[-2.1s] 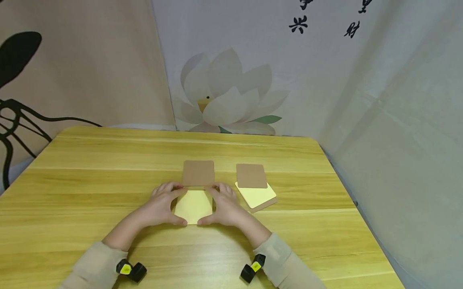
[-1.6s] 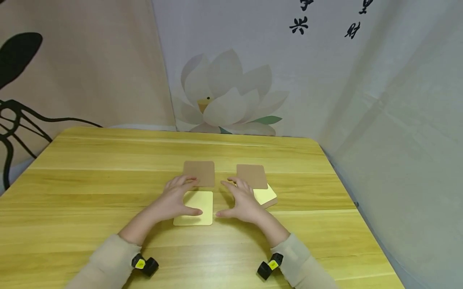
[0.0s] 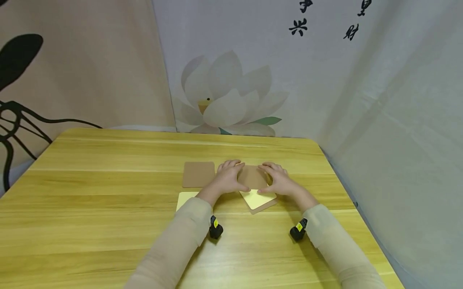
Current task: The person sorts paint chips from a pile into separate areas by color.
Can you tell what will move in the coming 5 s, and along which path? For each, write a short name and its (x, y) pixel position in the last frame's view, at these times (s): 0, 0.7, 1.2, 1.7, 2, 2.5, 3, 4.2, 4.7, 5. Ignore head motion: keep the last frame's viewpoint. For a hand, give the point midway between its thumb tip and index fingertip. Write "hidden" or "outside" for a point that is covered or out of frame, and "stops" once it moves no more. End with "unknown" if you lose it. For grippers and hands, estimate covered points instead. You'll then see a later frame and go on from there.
brown square paint chip: (252, 177) (252, 178) (252, 179) (252, 178) (252, 178) (244, 175) (233, 172) (206, 173) (199, 174) (199, 175)
left hand: (243, 176) (242, 178) (242, 179) (242, 179) (241, 179) (234, 177) (223, 174) (196, 174) (189, 174) (188, 175)

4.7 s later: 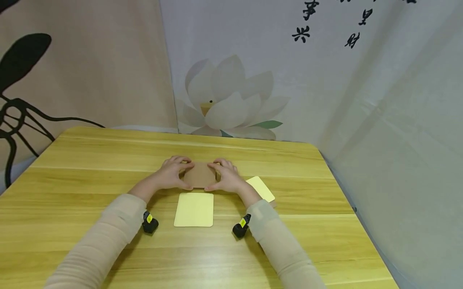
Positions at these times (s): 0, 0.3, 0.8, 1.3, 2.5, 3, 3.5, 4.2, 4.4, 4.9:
right hand: (202, 175) (202, 176) (202, 176) (203, 176) (227, 184) (239, 190) (249, 190) stops

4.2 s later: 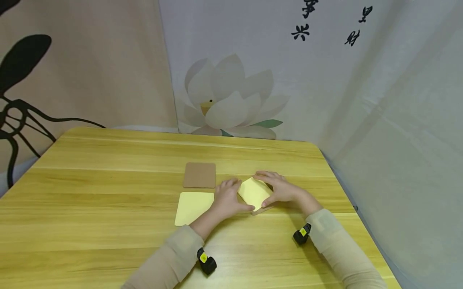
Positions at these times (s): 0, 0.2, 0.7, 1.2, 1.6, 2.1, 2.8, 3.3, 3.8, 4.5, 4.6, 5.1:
yellow square paint chip: (255, 193) (255, 193) (255, 194) (256, 196) (256, 196) (256, 193) (248, 196) (235, 199) (223, 200) (210, 205) (207, 206) (198, 207)
left hand: (244, 194) (245, 195) (246, 197) (245, 197) (246, 198) (246, 196) (235, 199) (224, 201) (210, 203) (195, 207) (193, 208) (185, 209)

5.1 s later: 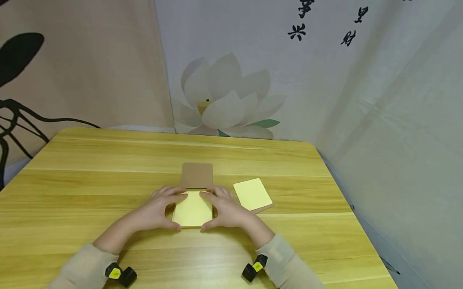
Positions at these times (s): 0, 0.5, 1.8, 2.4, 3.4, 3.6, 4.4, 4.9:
left hand: (181, 210) (180, 211) (204, 206) (221, 203) (242, 199) stops
right hand: (196, 209) (194, 211) (223, 201) (237, 195) (247, 194) stops

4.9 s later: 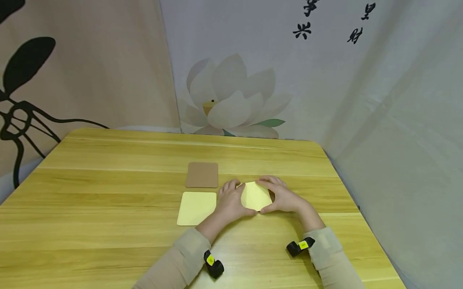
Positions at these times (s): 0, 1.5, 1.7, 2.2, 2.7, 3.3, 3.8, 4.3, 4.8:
yellow square paint chip: (256, 197) (234, 202) (228, 203) (214, 207) (201, 209) stops
left hand: (247, 197) (223, 201) (217, 203) (204, 207) (192, 209) (190, 210) (192, 209) (207, 207) (228, 205)
right hand: (253, 195) (230, 201) (225, 203) (213, 206) (202, 209) (200, 210) (204, 209) (224, 206) (239, 202)

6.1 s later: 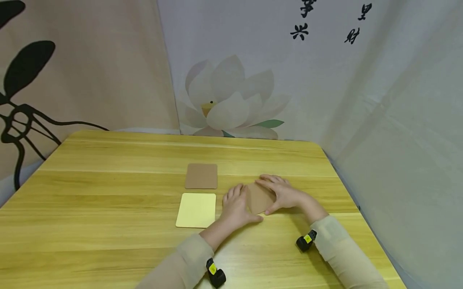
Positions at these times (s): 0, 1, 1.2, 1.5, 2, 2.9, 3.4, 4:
brown square paint chip: (260, 198) (260, 198) (259, 198) (259, 198) (253, 196) (226, 184) (212, 178) (202, 174)
left hand: (251, 201) (251, 199) (251, 200) (250, 200) (243, 196) (219, 183) (204, 177) (194, 173)
right hand: (255, 196) (255, 197) (254, 197) (253, 197) (247, 195) (224, 183) (210, 177) (200, 173)

